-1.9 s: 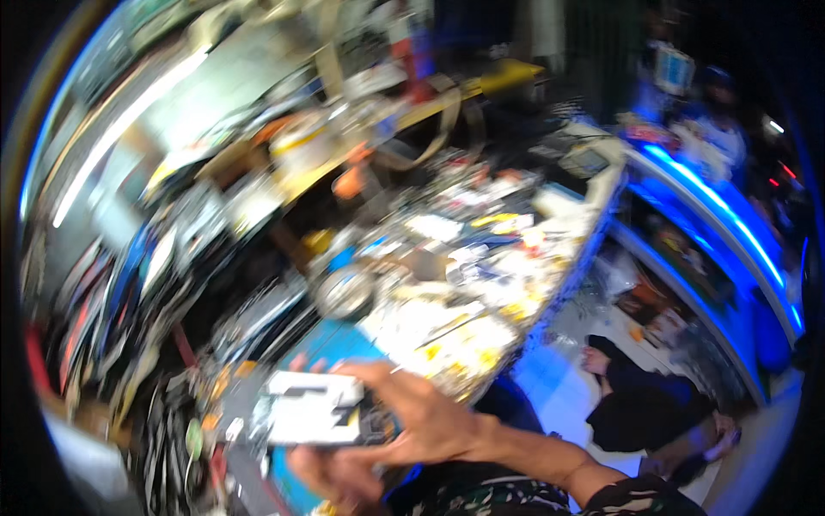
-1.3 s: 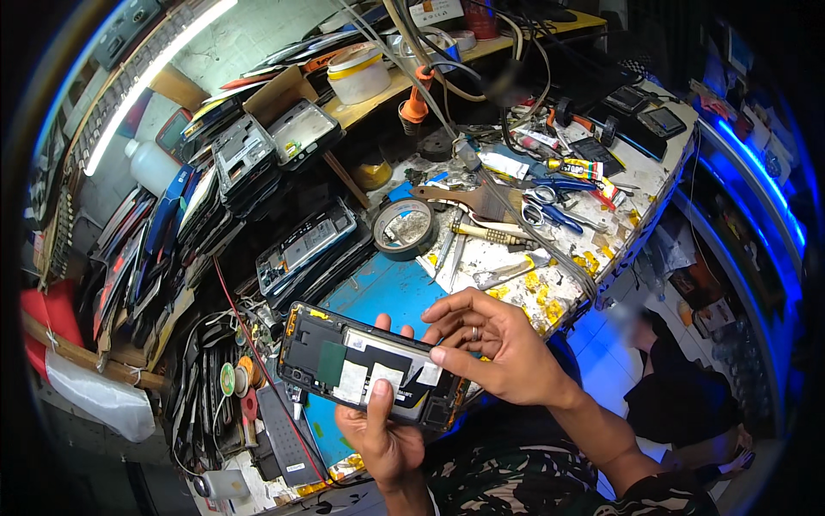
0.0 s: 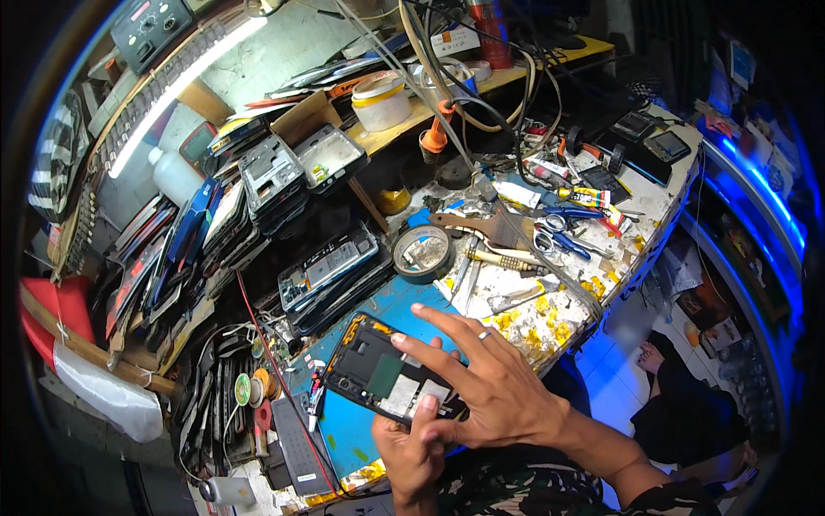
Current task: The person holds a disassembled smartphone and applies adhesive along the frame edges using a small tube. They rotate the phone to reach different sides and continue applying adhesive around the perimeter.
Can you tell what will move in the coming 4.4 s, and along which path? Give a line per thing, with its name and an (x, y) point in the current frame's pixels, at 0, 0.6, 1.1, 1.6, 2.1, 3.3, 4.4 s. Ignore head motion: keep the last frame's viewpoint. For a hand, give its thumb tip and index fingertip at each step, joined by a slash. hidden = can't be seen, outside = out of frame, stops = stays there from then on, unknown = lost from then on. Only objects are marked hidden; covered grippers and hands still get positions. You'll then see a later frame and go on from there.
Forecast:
disassembled black smartphone: (405, 383) (382, 375) hidden hidden hidden hidden (389, 396)
left hand: (429, 404)/(415, 366) (349, 392)/(371, 350) (341, 399)/(380, 348) (364, 383)/(395, 342) (366, 372)/(393, 336) (351, 399)/(367, 366) (362, 390)/(364, 352)
right hand: (418, 436)/(406, 343) (419, 396)/(408, 345) (410, 442)/(387, 364) (417, 434)/(393, 358) (411, 435)/(395, 360) (414, 433)/(398, 367) (447, 405)/(436, 364)

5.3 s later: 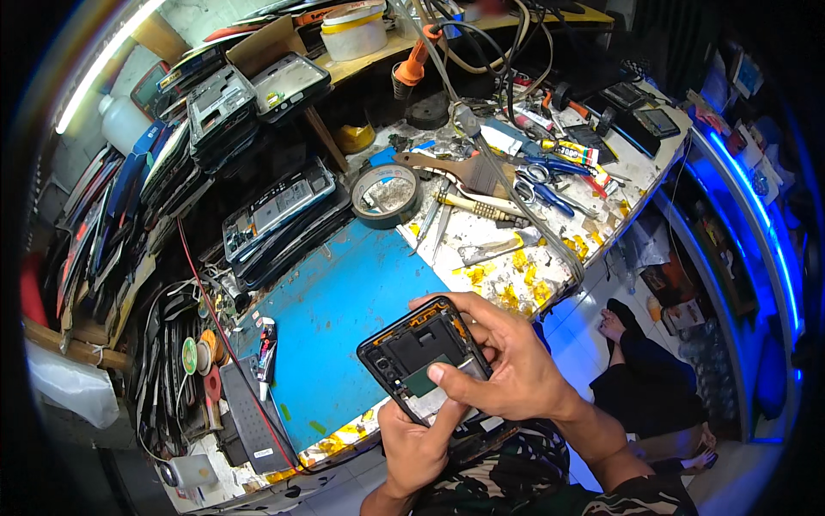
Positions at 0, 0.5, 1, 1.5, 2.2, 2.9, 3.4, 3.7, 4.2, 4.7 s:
left hand: (457, 394)/(455, 377) (454, 405)/(445, 387) (461, 408)/(454, 396) (462, 408)/(450, 389) (456, 399)/(449, 382) (458, 398)/(454, 391) (454, 397)/(449, 381) (455, 397)/(451, 385) (459, 399)/(456, 395) (458, 400)/(452, 395)
right hand: (433, 375)/(421, 305) (426, 398)/(409, 323) (431, 399)/(415, 324) (445, 386)/(425, 297) (440, 383)/(414, 294) (431, 384)/(413, 284) (439, 379)/(408, 292) (435, 380)/(411, 284) (430, 387)/(414, 284) (428, 381)/(416, 277)

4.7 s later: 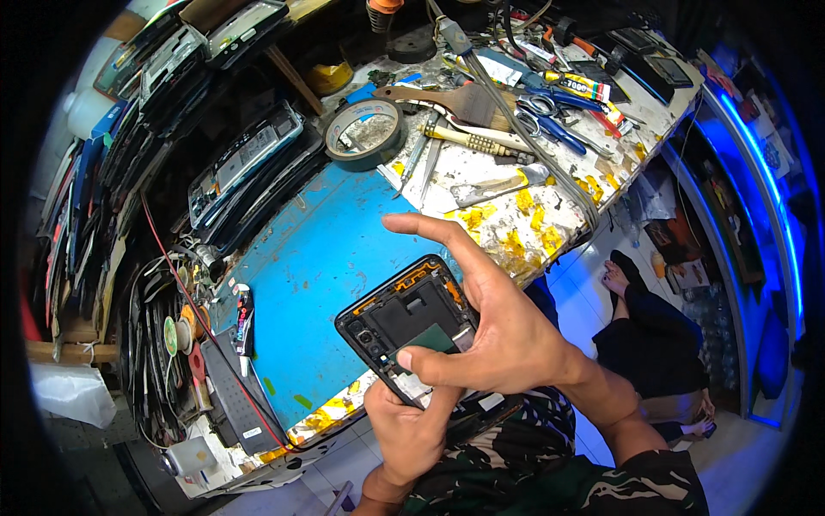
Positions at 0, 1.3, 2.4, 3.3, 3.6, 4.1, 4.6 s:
disassembled black smartphone: (421, 350) (351, 327) (335, 373) (373, 400) (381, 397) (383, 404) (350, 403)
left hand: (455, 370)/(448, 364) (362, 343)/(318, 280) (337, 513)/(275, 325) (452, 411)/(339, 351) (440, 404)/(336, 345) (456, 417)/(346, 363) (438, 418)/(288, 381)
right hand: (417, 351)/(399, 224) (443, 349)/(430, 252) (437, 339)/(405, 242) (426, 315)/(419, 291) (421, 319)/(426, 298) (439, 309)/(441, 307) (491, 291)/(498, 306)

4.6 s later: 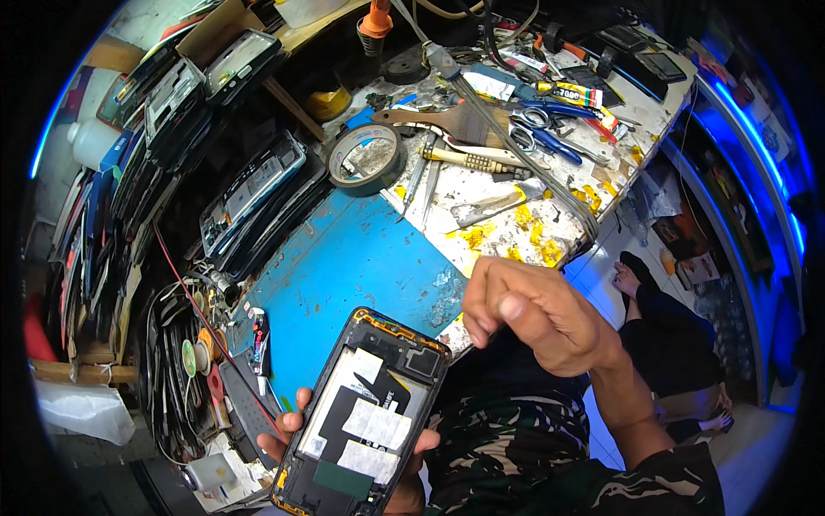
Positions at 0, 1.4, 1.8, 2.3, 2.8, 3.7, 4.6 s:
disassembled black smartphone: (363, 418) (340, 392) (345, 398) (340, 396) (331, 393) (324, 391) (336, 392)
left hand: (449, 429)/(304, 399) (418, 402)/(281, 353) (420, 423)/(265, 381) (412, 416)/(251, 399) (369, 377)/(271, 351) (342, 391)/(251, 356) (355, 408)/(235, 367)
right hand: (490, 309)/(499, 322) (425, 476)/(396, 360) (427, 391)/(392, 349) (409, 382)/(383, 351) (381, 433)/(367, 361) (342, 492)/(360, 373) (364, 468)/(379, 347)

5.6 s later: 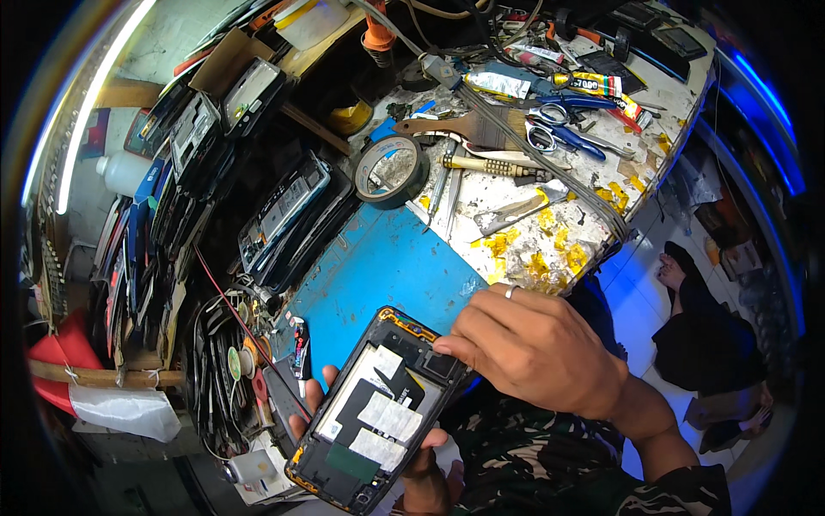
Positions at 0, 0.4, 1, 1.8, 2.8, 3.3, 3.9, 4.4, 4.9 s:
disassembled black smartphone: (378, 413) (371, 399) (454, 397) (495, 412) (484, 419) (480, 407) (447, 404) (450, 410) (460, 406)
left hand: (456, 446)/(323, 369) (336, 449)/(341, 345) (429, 392)/(471, 360) (420, 407)/(518, 375) (392, 414)/(478, 370) (481, 424)/(497, 378) (454, 412)/(435, 382) (455, 417)/(440, 386) (466, 414)/(445, 380)
right hand: (447, 349)/(473, 339) (525, 255)/(550, 223) (468, 366)/(441, 305) (442, 358)/(475, 344) (493, 372)/(483, 346) (485, 239)/(500, 258) (480, 382)/(476, 367) (478, 378)/(478, 371) (481, 370)/(488, 364)

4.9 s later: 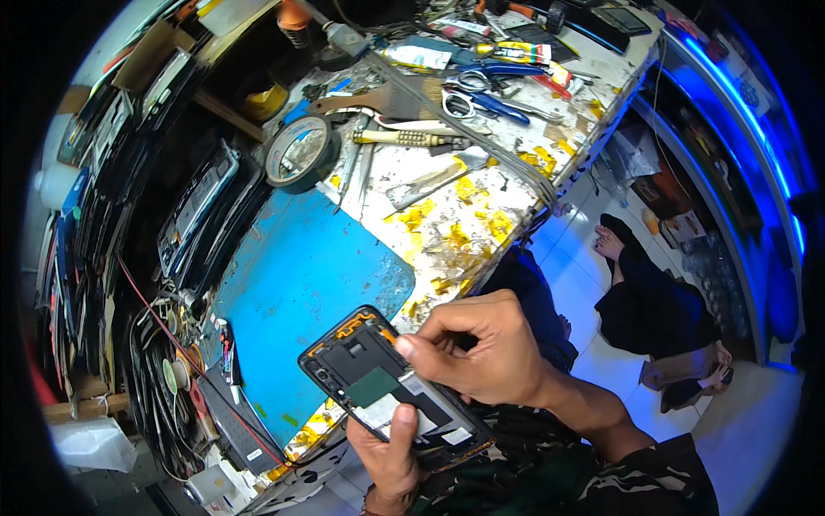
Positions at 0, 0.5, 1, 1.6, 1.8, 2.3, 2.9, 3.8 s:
disassembled black smartphone: (393, 396) (395, 396) (398, 398) (415, 396) (417, 399) (391, 395) (403, 404) (418, 402)
left hand: (401, 404)/(376, 370) (400, 405)/(383, 367) (404, 410)/(377, 374) (424, 408)/(396, 377) (423, 407)/(397, 374) (404, 400)/(374, 375) (421, 416)/(412, 373) (423, 406)/(405, 373)
right hand: (407, 355)/(415, 348) (427, 371)/(423, 356) (425, 355)/(441, 359) (440, 363)/(450, 360) (437, 349)/(453, 356) (418, 352)/(416, 328) (468, 279)/(480, 278) (441, 349)/(422, 316)

